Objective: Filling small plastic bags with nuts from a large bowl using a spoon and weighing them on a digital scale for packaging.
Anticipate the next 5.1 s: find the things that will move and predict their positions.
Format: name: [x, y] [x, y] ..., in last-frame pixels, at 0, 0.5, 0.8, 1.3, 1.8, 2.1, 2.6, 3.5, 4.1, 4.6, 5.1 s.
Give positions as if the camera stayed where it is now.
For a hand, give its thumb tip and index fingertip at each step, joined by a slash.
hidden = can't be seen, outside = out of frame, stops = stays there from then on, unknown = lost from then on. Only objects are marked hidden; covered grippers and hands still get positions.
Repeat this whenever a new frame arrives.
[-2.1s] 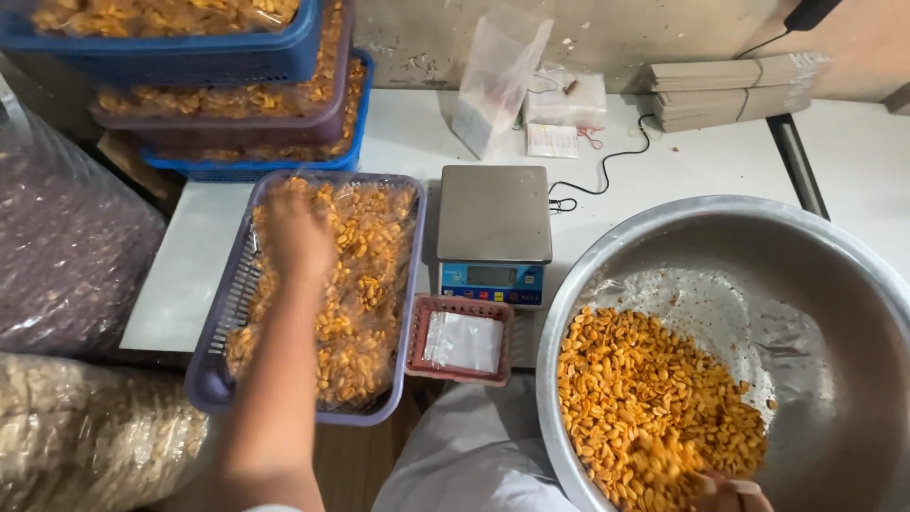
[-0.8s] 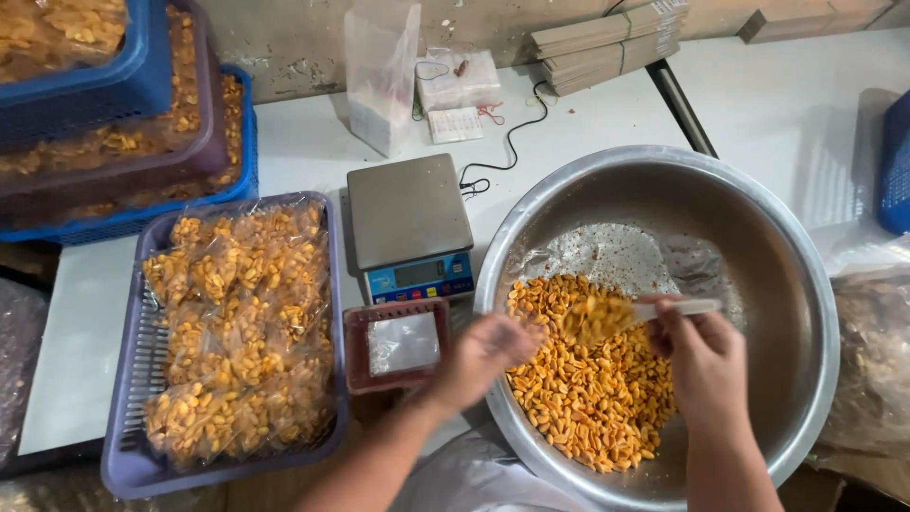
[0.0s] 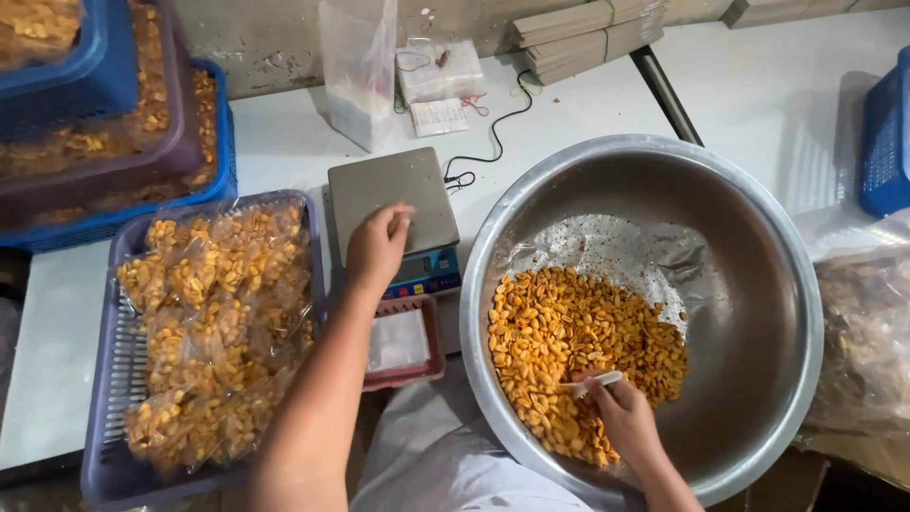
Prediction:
plastic spoon: [580, 385] [621, 324] [617, 316] [613, 325] [613, 367] [605, 386] [615, 380] [638, 351] [656, 319] [674, 339] [662, 343]
small plastic bag of nuts: [401, 219] [384, 224] [384, 224] [384, 224] [389, 224] [391, 224] [517, 324] [432, 258] [379, 216] [379, 216] [384, 230]
small plastic bag of nuts: hidden hidden [400, 307] [557, 339] [411, 186] [382, 191] [382, 191] [488, 292] [566, 366] [507, 290] [379, 217]
left hand: [404, 218]/[412, 212] [381, 366]/[410, 340] [394, 300]/[414, 299] [558, 369]/[561, 343] [422, 178]/[423, 176] [420, 239]/[401, 233] [509, 312]/[516, 279] [433, 215]/[397, 162] [562, 393]/[581, 352] [487, 284]/[508, 286] [377, 224]/[367, 199]
right hand: [593, 382]/[577, 387] [643, 323]/[627, 318] [641, 310]/[624, 309] [638, 337]/[606, 324] [636, 374]/[621, 361] [630, 381]/[612, 381] [634, 375]/[620, 371] [664, 350]/[650, 344] [687, 330]/[674, 317] [705, 340]/[698, 330] [692, 333]/[682, 332]

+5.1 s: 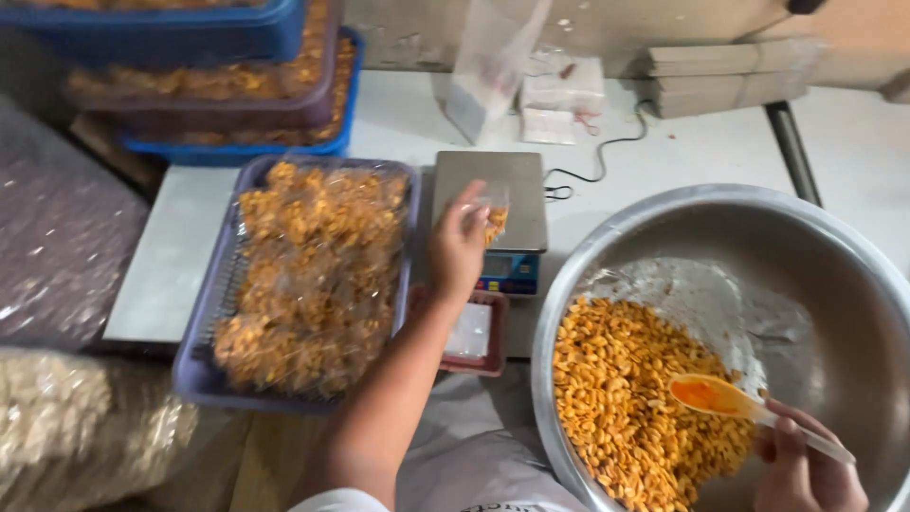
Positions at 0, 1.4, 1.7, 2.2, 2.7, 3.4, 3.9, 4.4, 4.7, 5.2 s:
plastic spoon: [751, 410] [705, 402] [735, 382] [703, 435] [685, 413] [694, 405] [702, 382] [713, 381] [799, 394] [765, 421]
small plastic bag of nuts: hidden [540, 315] [637, 397] [582, 263] [518, 201] [482, 201] [482, 201] [482, 201] [482, 201] [550, 280]
small plastic bag of nuts: hidden hidden hidden hidden hidden hidden [492, 295] [641, 381] [608, 357] [512, 196]
left hand: [481, 213]/[479, 187] [548, 315]/[554, 327] [649, 416]/[644, 404] [577, 261]/[583, 257] [500, 194]/[499, 194] [459, 335]/[466, 339] [481, 281]/[503, 290] [635, 406]/[645, 384] [604, 339]/[625, 348] [522, 206]/[517, 175]
right hand: [790, 408]/[777, 404] [738, 406]/[713, 399] [779, 417]/[755, 409] [722, 450]/[709, 438] [713, 411]/[694, 406] [728, 405]/[709, 401] [735, 384]/[714, 377] [736, 399]/[712, 377] [838, 424]/[831, 403] [803, 439]/[790, 428]

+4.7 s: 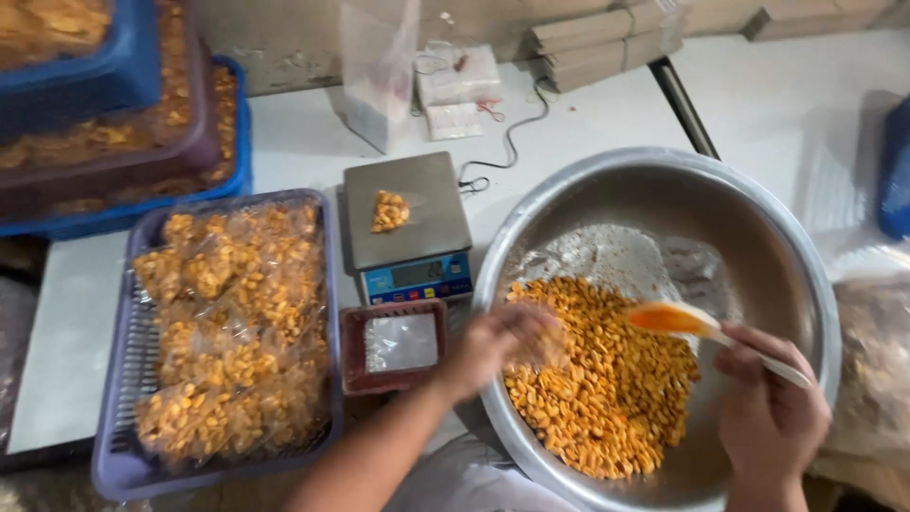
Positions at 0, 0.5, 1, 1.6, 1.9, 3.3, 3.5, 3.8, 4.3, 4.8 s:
plastic spoon: [708, 330] [690, 360] [689, 366] [685, 370] [685, 371] [636, 360] [592, 385] [613, 352] [636, 319] [691, 345]
small plastic bag of nuts: [390, 210] [471, 275] [559, 344] [562, 354] [525, 293] [393, 199] stops
small plastic bag of nuts: [537, 338] [416, 200] [389, 233] [389, 233] [389, 233] hidden hidden hidden hidden hidden
small plastic bag of nuts: hidden hidden hidden hidden hidden hidden hidden hidden [536, 353] [498, 299]
left hand: [530, 322]/[551, 325] [429, 208]/[416, 178] [556, 341]/[561, 324] [561, 353]/[574, 326] [510, 282]/[515, 295] [320, 315]/[327, 310] [398, 361]/[417, 341] [405, 348]/[411, 327] [536, 367]/[539, 365] [492, 305]/[500, 303]
right hand: [743, 349]/[735, 332] [723, 369]/[711, 361] [725, 376]/[714, 368] [717, 378]/[706, 367] [720, 379]/[711, 371] [637, 353]/[629, 347] [607, 373]/[591, 381] [636, 343]/[621, 344] [664, 318]/[643, 315] [729, 359]/[718, 346]

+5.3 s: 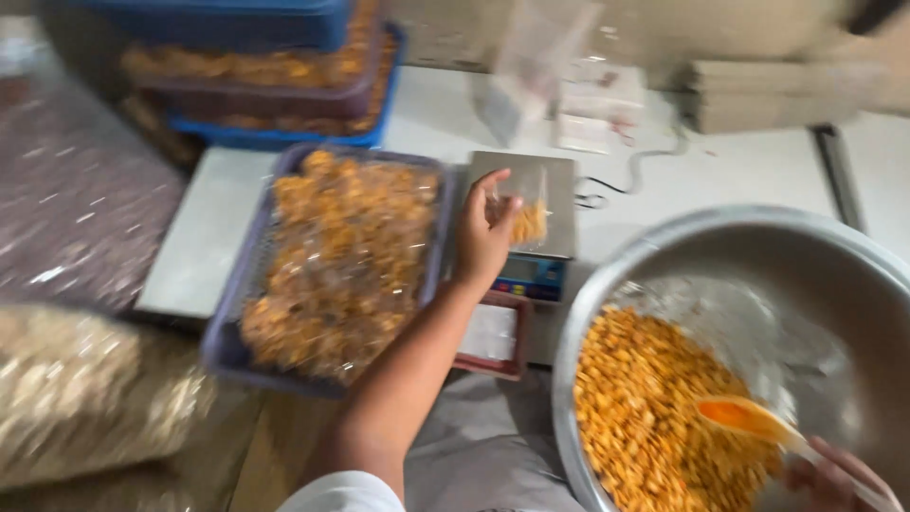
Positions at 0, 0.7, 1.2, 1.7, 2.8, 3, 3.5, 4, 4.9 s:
plastic spoon: [779, 432] [723, 378] [684, 396] [753, 368] [734, 398] [753, 390] [790, 389] [809, 419] [797, 391]
small plastic bag of nuts: [500, 208] [391, 226] hidden hidden hidden hidden hidden hidden hidden
small plastic bag of nuts: [528, 218] [507, 218] [507, 218] [507, 218] [520, 216] [572, 251] [660, 394] [531, 242] [507, 210]
small plastic bag of nuts: hidden hidden hidden [626, 370] [507, 190] [507, 190] [507, 190] [507, 190] [654, 400]
left hand: [511, 201]/[498, 176] [397, 248]/[387, 224] [478, 343]/[486, 319] [626, 380]/[627, 379] [526, 211]/[529, 209] [569, 249]/[579, 224] [651, 425]/[677, 373] [545, 243]/[549, 236] [650, 430]/[672, 380]
right hand: [817, 468]/[815, 445] [740, 405]/[747, 382] [710, 395]/[686, 392] [789, 376]/[766, 365] [765, 407]/[747, 395] [784, 398]/[766, 387] [830, 396]/[808, 383] [849, 424]/[837, 412] [837, 404]/[819, 388]

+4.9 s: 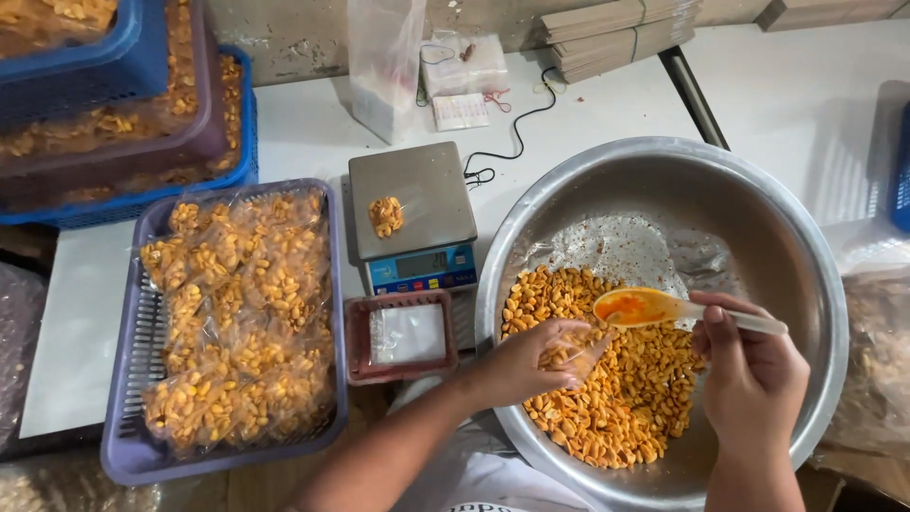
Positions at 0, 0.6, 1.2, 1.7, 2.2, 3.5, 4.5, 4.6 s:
plastic spoon: [682, 309] [693, 323] [636, 292] [600, 272] [592, 369] [630, 362] [596, 384] [599, 381]
small plastic bag of nuts: [572, 356] [381, 207] [184, 294] hidden hidden hidden hidden hidden
small plastic bag of nuts: hidden hidden hidden hidden hidden [578, 345] [451, 204] [417, 210]
left hand: [575, 385]/[584, 330] [414, 224]/[420, 213] [178, 285]/[172, 274] [350, 304]/[351, 301] [414, 311]/[431, 301] [587, 346]/[580, 340] [451, 207]/[456, 205] [424, 208]/[428, 193]
right hand: [714, 310]/[698, 300] [728, 316]/[717, 312] unknown

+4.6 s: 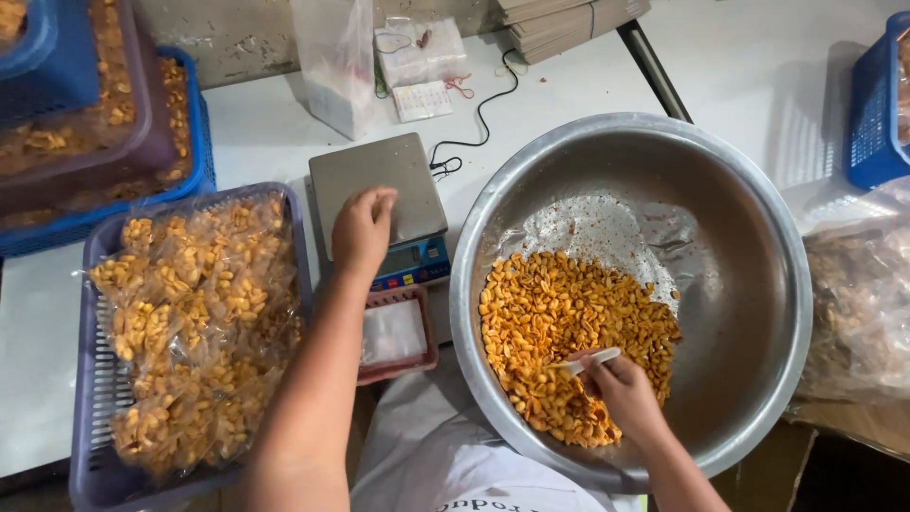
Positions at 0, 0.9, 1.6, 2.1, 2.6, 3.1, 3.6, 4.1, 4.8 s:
plastic spoon: [580, 364] [596, 315] [640, 286] [641, 276] [566, 326] [552, 330] [645, 297] [629, 316] [648, 326]
small plastic bag of nuts: [381, 208] [367, 217] [367, 217] [367, 217] [372, 221] [483, 295] [537, 345] [454, 290] [344, 218]
small plastic bag of nuts: hidden [377, 302] [551, 340] [520, 308] [344, 180] [339, 186] [339, 186] [339, 186] [538, 325]
left hand: [389, 205]/[392, 190] [383, 301]/[390, 289] [569, 353]/[560, 346] [517, 311]/[530, 305] [391, 221]/[386, 199] [512, 301]/[514, 271] [545, 370]/[556, 340] [387, 235]/[376, 209] [532, 320]/[533, 297]
right hand: [592, 363]/[573, 368] [617, 306]/[598, 305] [671, 293]/[653, 286] [666, 272]/[648, 270] [589, 323]/[574, 322] [575, 323]/[561, 327] [675, 305]/[661, 292] [653, 318]/[638, 309] [672, 324]/[658, 319]

